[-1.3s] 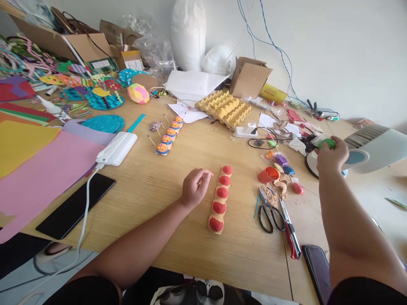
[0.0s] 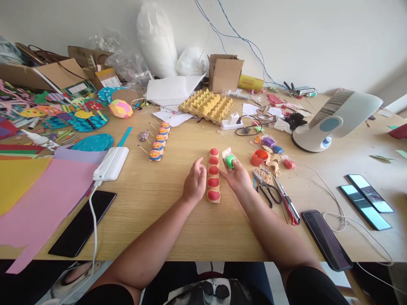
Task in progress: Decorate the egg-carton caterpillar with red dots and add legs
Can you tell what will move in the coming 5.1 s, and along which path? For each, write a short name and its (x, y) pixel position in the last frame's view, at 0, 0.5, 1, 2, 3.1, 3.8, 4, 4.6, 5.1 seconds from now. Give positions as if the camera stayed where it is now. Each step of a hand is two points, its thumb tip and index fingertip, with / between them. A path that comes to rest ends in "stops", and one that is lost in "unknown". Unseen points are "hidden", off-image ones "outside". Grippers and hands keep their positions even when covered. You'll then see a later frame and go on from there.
green clay in clear plastic bag: (230, 160) (232, 174) (229, 178) (230, 178) (226, 172) (227, 173) (231, 176) (224, 174) (224, 173)
left hand: (203, 168)/(202, 158) (211, 173)/(212, 172) (213, 176)/(215, 179) (217, 179)/(217, 181) (220, 182)/(222, 183) (216, 179)/(218, 180) (217, 179)/(218, 181) (222, 184)/(223, 185) (222, 185)/(220, 183)
right hand: (232, 160)/(234, 156) (235, 175)/(235, 169) (232, 176)/(230, 172) (233, 175)/(230, 174) (226, 183)/(223, 185) (230, 182)/(230, 182) (243, 173)/(241, 171) (220, 189)/(228, 189) (225, 185)/(221, 186)

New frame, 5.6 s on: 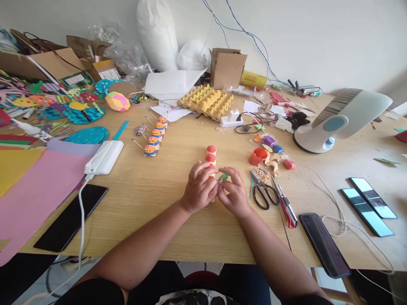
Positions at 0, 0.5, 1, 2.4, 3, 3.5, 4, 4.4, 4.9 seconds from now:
small piece of green clay: hidden hidden hidden hidden hidden hidden (209, 180) (216, 188) (216, 181)
left hand: (215, 184)/(216, 185) (208, 177)/(211, 181) (211, 175)/(210, 174) (217, 182)/(218, 177) (216, 181)/(216, 181) (215, 181)/(216, 181) (208, 180)/(209, 169) (214, 189)/(217, 173) (215, 183)/(213, 174)
right hand: (219, 186)/(217, 189) (214, 187)/(220, 168) (218, 182)/(220, 172) (224, 181)/(224, 178) (220, 184)/(223, 178) (222, 183)/(226, 181) (225, 179)/(227, 171) (225, 179)/(225, 172) (222, 181)/(220, 173)

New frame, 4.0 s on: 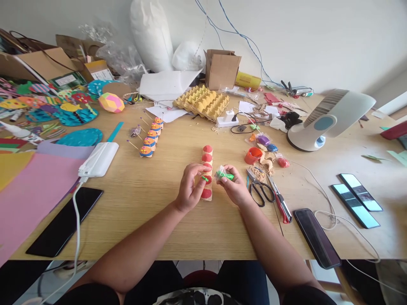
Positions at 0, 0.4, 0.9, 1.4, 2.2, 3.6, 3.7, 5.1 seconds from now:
green clay in clear plastic bag: (226, 175) (225, 176) (223, 177) (224, 178) (226, 179) (233, 178) (233, 178) (241, 179)
small piece of green clay: (205, 179) (213, 187) (212, 180) (213, 177) (208, 177) (205, 172) (206, 173) (215, 182)
left hand: (204, 179)/(206, 169) (211, 187)/(213, 172) (212, 182)/(210, 173) (211, 179)/(204, 165) (206, 179)/(205, 167) (203, 173)/(206, 170) (205, 174)/(208, 171) (215, 183)/(217, 180)
right hand: (222, 178)/(223, 170) (221, 178)/(221, 171) (219, 180)/(217, 172) (219, 179)/(219, 175) (225, 173)/(224, 177) (233, 171)/(232, 168) (231, 169)/(232, 162) (216, 180)/(216, 186)

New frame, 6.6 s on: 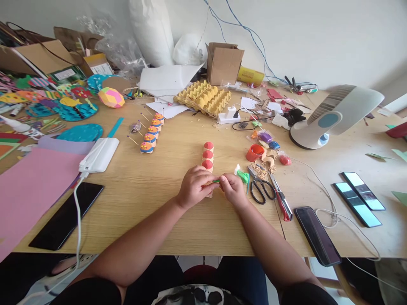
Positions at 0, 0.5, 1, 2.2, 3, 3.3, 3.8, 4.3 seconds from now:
small piece of green clay: (217, 181) (216, 178) (217, 180) (216, 176) stops
left hand: (218, 183)/(219, 178) (215, 180)/(218, 176) (214, 179)/(214, 182) (210, 173)/(209, 178) (206, 170)/(206, 170) (209, 173)/(209, 167) (214, 177)/(216, 174) (213, 175)/(214, 172)
right hand: (220, 176)/(222, 188) (217, 179)/(218, 185) (222, 177)/(216, 192) (217, 177)/(212, 177) (220, 173)/(216, 172) (222, 172)/(219, 176) (218, 176)/(214, 178) (218, 176)/(214, 176)

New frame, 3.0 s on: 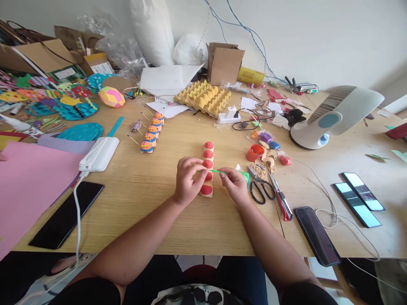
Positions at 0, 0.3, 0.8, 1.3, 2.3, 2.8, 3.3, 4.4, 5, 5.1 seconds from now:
small piece of green clay: (215, 171) (214, 172) (214, 175) (215, 174) (215, 176) (215, 174) (225, 177) (217, 177) (218, 170) (217, 170)
left hand: (206, 170)/(206, 170) (209, 173)/(210, 167) (214, 177)/(216, 174) (213, 175)/(214, 172) (214, 176)/(215, 176) (212, 175)/(213, 174) (218, 184)/(224, 182) (213, 177)/(215, 175) (213, 175)/(213, 168) (213, 175)/(213, 167)
right hand: (220, 173)/(216, 172) (223, 172)/(219, 176) (218, 176)/(214, 179) (218, 176)/(214, 176) (216, 176)/(217, 177) (229, 168)/(229, 169) (227, 171)/(225, 173) (223, 173)/(215, 174) (223, 171)/(220, 176) (222, 171)/(220, 177)

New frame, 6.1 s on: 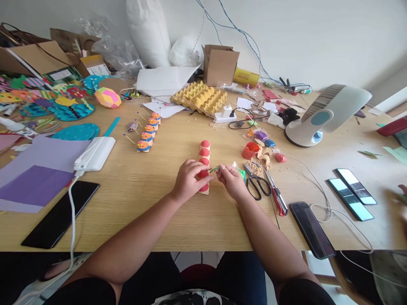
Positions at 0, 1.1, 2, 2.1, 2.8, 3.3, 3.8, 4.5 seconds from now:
left hand: (213, 176)/(211, 170) (203, 166)/(204, 171) (203, 166)/(204, 172) (203, 165)/(203, 171) (205, 167)/(206, 167) (203, 166)/(204, 168) (205, 169)/(207, 164) (208, 169)/(210, 167)

